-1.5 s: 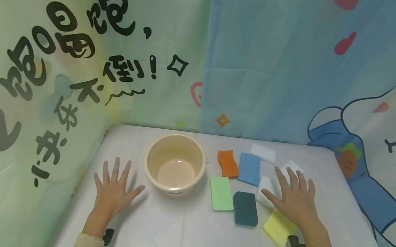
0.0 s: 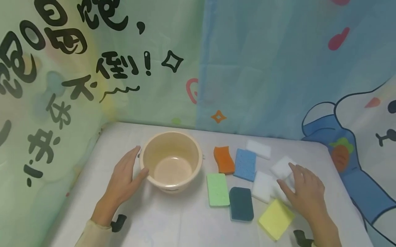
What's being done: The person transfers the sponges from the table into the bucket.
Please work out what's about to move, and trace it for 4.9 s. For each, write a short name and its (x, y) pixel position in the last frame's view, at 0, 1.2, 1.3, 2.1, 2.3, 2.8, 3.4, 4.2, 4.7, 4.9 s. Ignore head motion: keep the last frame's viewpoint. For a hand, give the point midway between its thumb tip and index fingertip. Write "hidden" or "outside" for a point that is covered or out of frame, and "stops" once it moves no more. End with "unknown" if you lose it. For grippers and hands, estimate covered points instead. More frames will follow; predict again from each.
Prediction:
white rectangular sponge: (282, 193) (282, 193) (282, 193) (289, 193) (290, 193) (292, 184) (265, 167) (211, 146) (177, 146) (166, 147)
right hand: (292, 169) (304, 184) (304, 187) (305, 193) (307, 192) (308, 186) (285, 171) (235, 145) (201, 142) (190, 143)

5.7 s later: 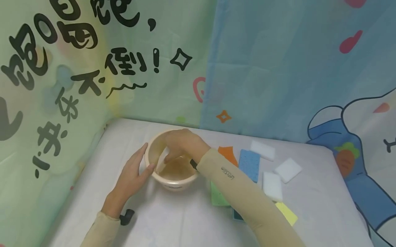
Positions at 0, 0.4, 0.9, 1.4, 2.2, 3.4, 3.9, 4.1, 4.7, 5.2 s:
white rectangular sponge: (162, 161) (160, 166) (184, 169) stops
white rectangular sponge: (288, 170) (288, 170) (288, 170) (288, 170) (288, 170) (288, 170) (288, 170) (292, 169) (293, 166) (275, 153)
right hand: (180, 153) (176, 154) (178, 151) (203, 149) (254, 160) (302, 169) (302, 172) (301, 171) (300, 168) (284, 155)

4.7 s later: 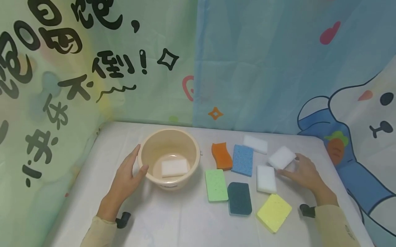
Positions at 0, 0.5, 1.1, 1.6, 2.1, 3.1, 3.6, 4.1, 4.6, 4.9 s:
white rectangular sponge: (282, 158) (263, 147) (228, 141) (198, 144) (170, 149) (155, 165) (154, 167) (158, 165) stops
right hand: (293, 160) (276, 149) (246, 141) (219, 142) (191, 146) (180, 165) (177, 165) (175, 158) (217, 148) (243, 153)

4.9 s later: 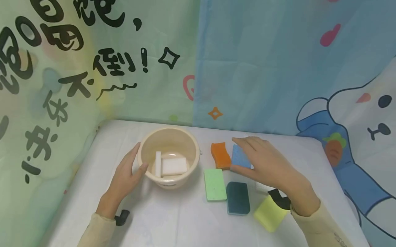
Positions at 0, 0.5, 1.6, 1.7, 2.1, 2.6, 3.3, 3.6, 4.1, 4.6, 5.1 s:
white rectangular sponge: (263, 187) (263, 187) (264, 178) (264, 178) (262, 170) (242, 154) (203, 139) (182, 143) (167, 152) (164, 165) (165, 165)
right hand: (243, 152) (271, 165) (277, 176) (277, 176) (274, 170) (255, 152) (219, 137) (200, 140) (188, 150) (189, 161) (185, 159)

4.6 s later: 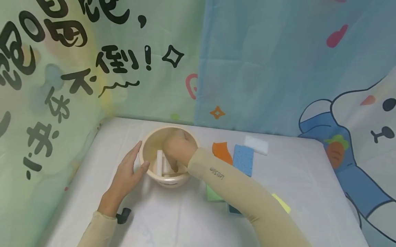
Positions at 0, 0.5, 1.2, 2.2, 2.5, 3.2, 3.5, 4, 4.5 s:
white rectangular sponge: (256, 145) (256, 145) (256, 145) (256, 145) (256, 145) (257, 144) (257, 144) (258, 143) (236, 135)
right hand: (191, 160) (187, 158) (203, 149) (255, 149) (268, 143) (274, 146) (274, 146) (274, 145) (254, 138)

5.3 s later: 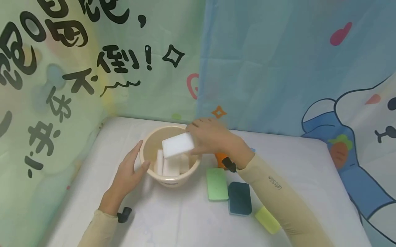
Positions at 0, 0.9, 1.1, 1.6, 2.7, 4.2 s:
white rectangular sponge: (178, 145) (160, 155) (158, 157) (153, 155) stops
right hand: (202, 141) (184, 151) (181, 153) (168, 151) (218, 141) (252, 194)

